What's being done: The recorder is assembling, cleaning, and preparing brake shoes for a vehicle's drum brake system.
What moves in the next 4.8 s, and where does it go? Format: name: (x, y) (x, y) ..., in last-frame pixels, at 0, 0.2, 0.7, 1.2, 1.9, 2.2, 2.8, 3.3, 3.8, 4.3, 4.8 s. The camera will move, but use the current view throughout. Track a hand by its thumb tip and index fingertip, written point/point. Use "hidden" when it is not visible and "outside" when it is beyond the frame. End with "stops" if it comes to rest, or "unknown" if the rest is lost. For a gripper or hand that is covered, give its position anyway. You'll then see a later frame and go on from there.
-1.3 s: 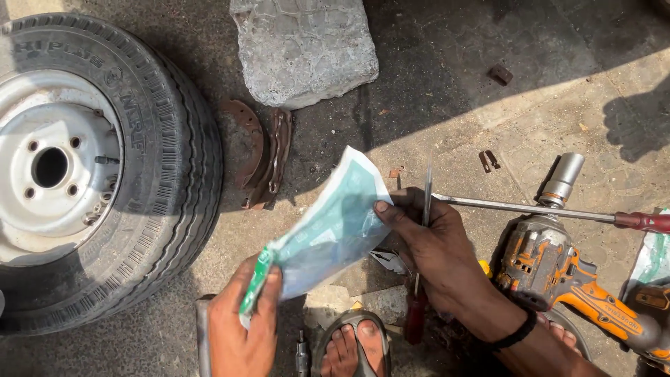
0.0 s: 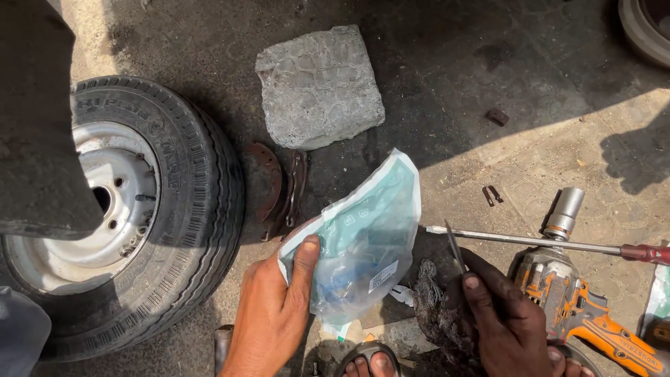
green and white plastic pouch: (358, 241) (375, 244) (376, 280) (355, 267) (367, 284) (404, 268) (419, 294) (316, 324) (289, 299) stops
shorter red-handled screwdriver: (463, 267) (410, 289) (564, 210) (459, 297) hidden hidden hidden (432, 299) stops
clear plastic bag with blue print: hidden hidden hidden hidden hidden hidden (477, 261) (546, 269) (417, 276) (424, 274) (411, 273)
set of new brake shoes: hidden hidden hidden hidden hidden hidden (445, 272) (528, 274) (410, 292) (424, 290) (417, 292)
left hand: (310, 244)/(312, 262) (337, 252)/(339, 224) (330, 308)/(329, 277) (299, 266)/(292, 254) (307, 260)/(307, 247) (359, 246)/(360, 233) (357, 275)/(350, 258) (275, 317)/(252, 291) (389, 261)/(391, 249) (362, 251)/(391, 263) (377, 260)/(384, 272)
right hand: (469, 280)/(458, 256) (430, 307)/(407, 266) (556, 226)/(539, 198) (455, 300)/(444, 297) (403, 372)/(387, 339) (396, 332)/(382, 288) (489, 266)/(479, 267) (627, 231)/(604, 249) (493, 298)/(491, 274) (536, 278)/(539, 262) (508, 321)/(488, 282)

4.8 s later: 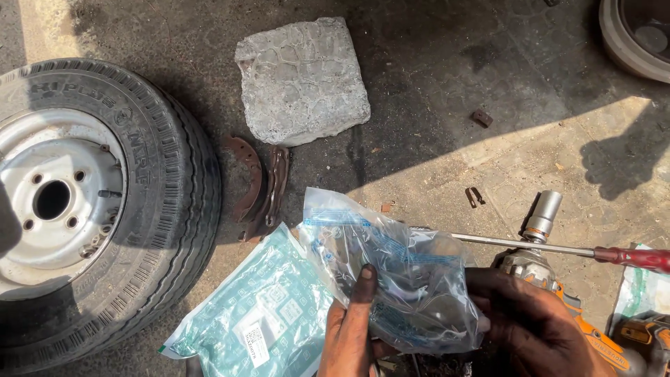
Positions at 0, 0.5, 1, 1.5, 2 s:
clear plastic bag with blue print: (393, 274) (424, 287) (401, 294) (357, 313) (340, 303)
set of new brake shoes: (398, 293) (427, 300) (474, 345) (565, 309) (413, 284)
left hand: (358, 261)/(364, 272) (363, 275)/(370, 263) (323, 266)/(350, 275) (310, 264)/(307, 263) (426, 294)/(410, 257)
right hand: (487, 324)/(469, 284) (453, 345)/(446, 303) (501, 369)/(470, 326) (627, 319)/(577, 297) (468, 338)/(456, 311)

